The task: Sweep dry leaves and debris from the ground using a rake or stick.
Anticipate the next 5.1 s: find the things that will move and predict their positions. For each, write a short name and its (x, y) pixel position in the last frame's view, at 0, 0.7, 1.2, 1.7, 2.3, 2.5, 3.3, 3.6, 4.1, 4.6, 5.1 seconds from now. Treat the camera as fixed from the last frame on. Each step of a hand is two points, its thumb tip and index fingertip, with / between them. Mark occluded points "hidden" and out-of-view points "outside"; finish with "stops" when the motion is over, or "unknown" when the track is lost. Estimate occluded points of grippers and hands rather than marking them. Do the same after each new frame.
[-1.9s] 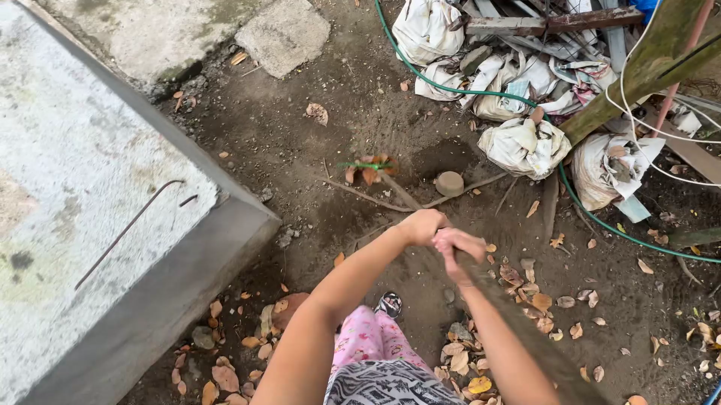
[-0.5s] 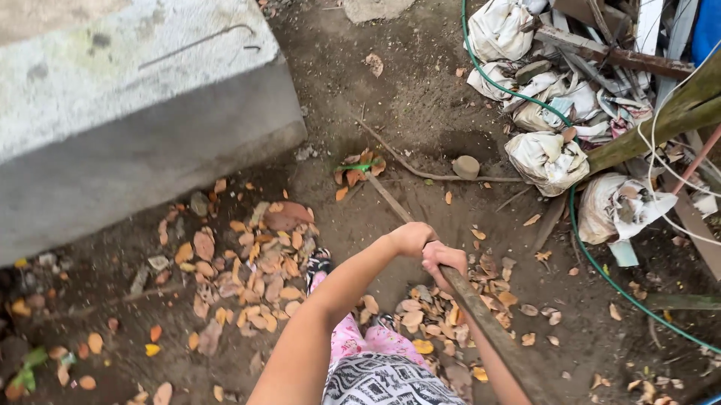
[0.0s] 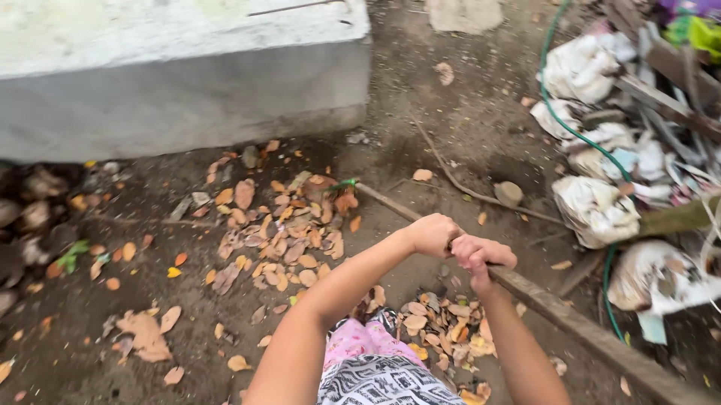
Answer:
wooden-handled rake with green head: (507, 278) (392, 272) (440, 320) (327, 244) (347, 253) (332, 244) (386, 259) (463, 296) (499, 293) (530, 351) (487, 369)
left hand: (453, 252)/(460, 243) (365, 247)/(371, 238) (394, 300)/(392, 288) (299, 214)/(305, 199) (330, 239)/(329, 231) (317, 222)/(320, 214) (362, 247)/(358, 238) (433, 266)/(433, 256) (475, 257)/(482, 252) (484, 316)/(487, 302) (479, 314)/(490, 311)
right hand: (477, 259)/(478, 268) (348, 260)/(353, 263) (395, 350)/(399, 337) (282, 226)/(285, 226) (276, 253)/(297, 258) (260, 236)/(278, 242) (338, 239)/(339, 246) (428, 274)/(428, 278) (477, 253)/(476, 261) (507, 310)/(503, 323) (478, 323)/(478, 324)

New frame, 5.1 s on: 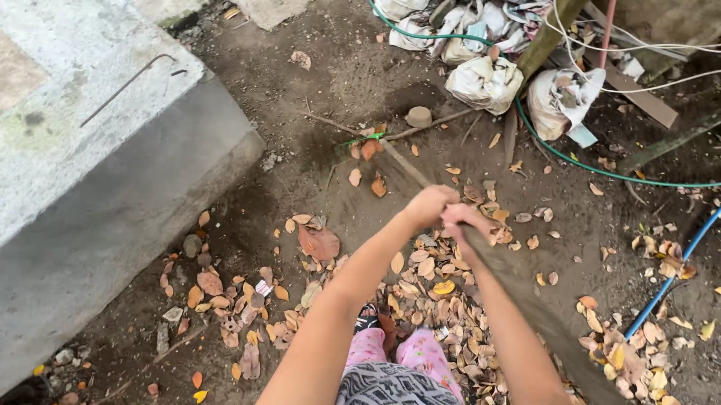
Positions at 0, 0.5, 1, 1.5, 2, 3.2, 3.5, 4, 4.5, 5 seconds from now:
wooden-handled rake with green head: (482, 250) (534, 286) (520, 260) (565, 296) (504, 285) (427, 337) (414, 346) outside (275, 356) (238, 349)
left hand: (450, 217)/(456, 208) (491, 262)/(500, 250) (495, 222)/(504, 217) (515, 267)/(511, 258) (464, 256)/(473, 242) (381, 303)/(379, 290) (365, 319)/(363, 307) (404, 380)/(399, 366) (241, 326)/(241, 316) (225, 324)/(224, 315)
right hand: (447, 221)/(449, 222) (501, 257)/(501, 264) (496, 226)/(501, 225) (537, 256)/(532, 255) (472, 261)/(471, 264) (377, 360)/(380, 356) (367, 372)/(376, 370) outside (227, 400)/(216, 394) (179, 378)/(177, 372)

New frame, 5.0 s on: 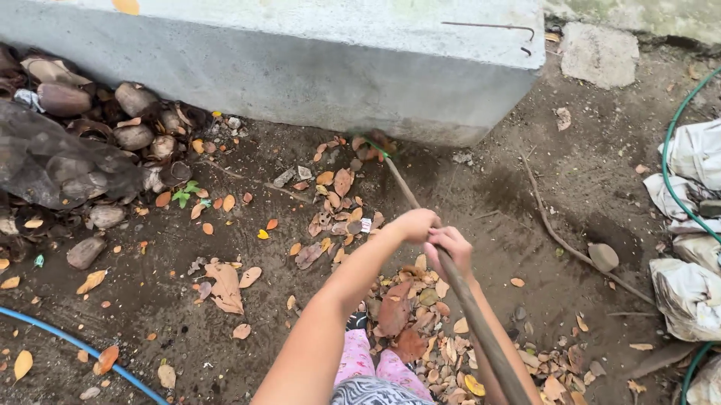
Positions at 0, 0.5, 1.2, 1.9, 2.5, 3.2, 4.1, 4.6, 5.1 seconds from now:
wooden-handled rake with green head: (449, 268) (475, 263) (461, 309) (414, 260) (456, 262) (422, 257) (406, 334) (378, 335) (426, 337)
left hand: (434, 239)/(438, 232) (441, 225)/(447, 219) (420, 281)/(423, 270) (391, 215)/(392, 211) (423, 235)/(430, 223) (406, 225)/(410, 221) (369, 283)/(372, 273) (353, 299)/(356, 287) (399, 285)/(406, 274)
right hand: (426, 245)/(430, 240) (439, 241)/(440, 238) (412, 297)/(417, 296) (378, 238)/(379, 237) (407, 239)/(412, 247) (389, 234)/(394, 239) (349, 349)/(360, 342) (321, 349)/(340, 343) (368, 341)/(383, 340)

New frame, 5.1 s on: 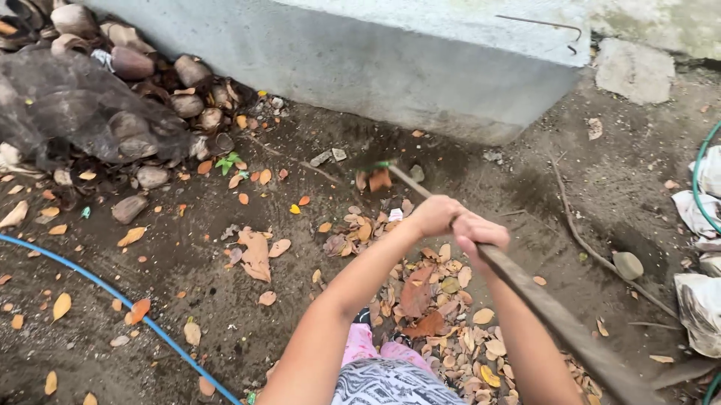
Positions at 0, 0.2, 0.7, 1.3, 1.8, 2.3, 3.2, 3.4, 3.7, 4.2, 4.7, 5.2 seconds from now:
wooden-handled rake with green head: (496, 259) (460, 253) (504, 323) (423, 293) (323, 202) (290, 116) (284, 128) (277, 154) (279, 196) (338, 212) (281, 138) (286, 150)
left hand: (460, 226)/(467, 217) (439, 216)/(443, 212) (468, 298)/(467, 289) (384, 264)/(386, 253) (302, 184)/(302, 177) (273, 107)/(274, 101) (278, 136)/(276, 130) (263, 146)/(264, 141) (264, 171)/(269, 177) (312, 207)/(308, 204) (266, 128)/(268, 122) (277, 141)/(279, 137)
right hand: (458, 236)/(466, 244) (431, 233)/(432, 234) (468, 313)/(477, 316) (373, 311)/(388, 310) (270, 198)/(285, 196) (241, 105)/(252, 103) (215, 122)/(236, 124) (216, 148)/(231, 151) (233, 193)/(244, 192) (283, 224)/(297, 224) (225, 127)/(233, 130) (234, 137)/(248, 140)

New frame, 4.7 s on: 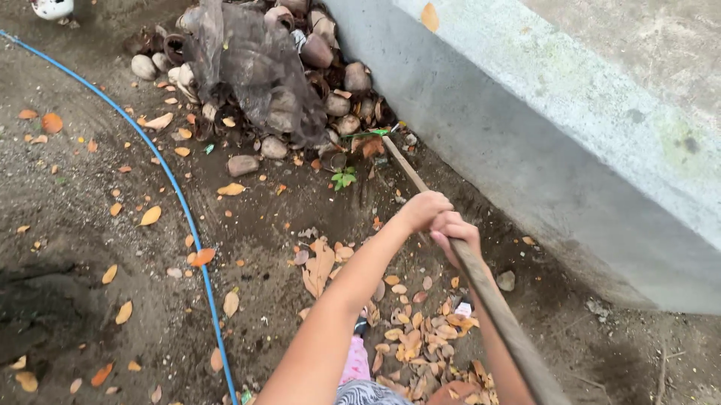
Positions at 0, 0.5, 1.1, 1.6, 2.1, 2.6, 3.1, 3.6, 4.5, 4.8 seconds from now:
wooden-handled rake with green head: (466, 256) (460, 265) (496, 298) (459, 315) outside (410, 298) (412, 290) (423, 280) (513, 345) (472, 305)
left hand: (444, 221)/(449, 216) (442, 234)/(445, 230) (458, 256)/(460, 251) (435, 274)/(434, 269) (468, 350)/(464, 344) (383, 254)/(384, 251) (381, 261)/(380, 257) (395, 243)/(393, 239) (452, 309)/(451, 300) (423, 269)/(424, 259)
right hand: (430, 231)/(436, 236) (431, 242)/(439, 248) (460, 277)/(468, 286) (425, 293)/(432, 301) outside (365, 286)/(368, 287) (363, 279)/(373, 286) (374, 267)/(387, 275) (472, 361)/(485, 361) (430, 307)/(437, 306)

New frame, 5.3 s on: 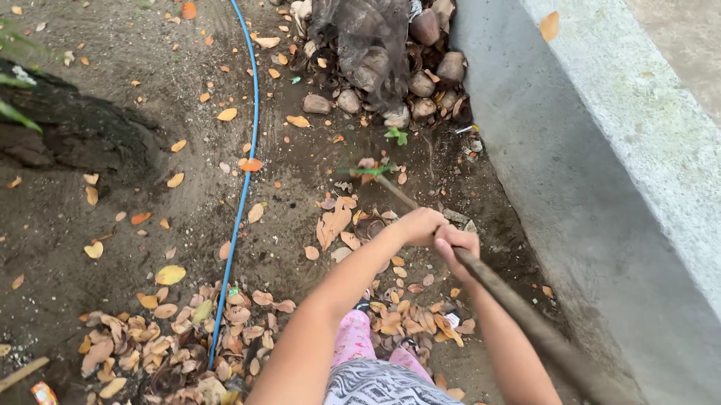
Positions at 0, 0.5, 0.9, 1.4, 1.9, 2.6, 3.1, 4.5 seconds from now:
wooden-handled rake with green head: (473, 264) (576, 392) (493, 317) outside outside outside outside outside
left hand: (441, 233)/(441, 231) (505, 336)/(510, 326) (452, 265)/(461, 252) (466, 394)/(465, 388) outside/(446, 404) outside (421, 376)/(420, 379) outside
right hand: (437, 241)/(442, 252) (543, 399)/(552, 400) (456, 289)/(459, 286) outside outside outside outside outside

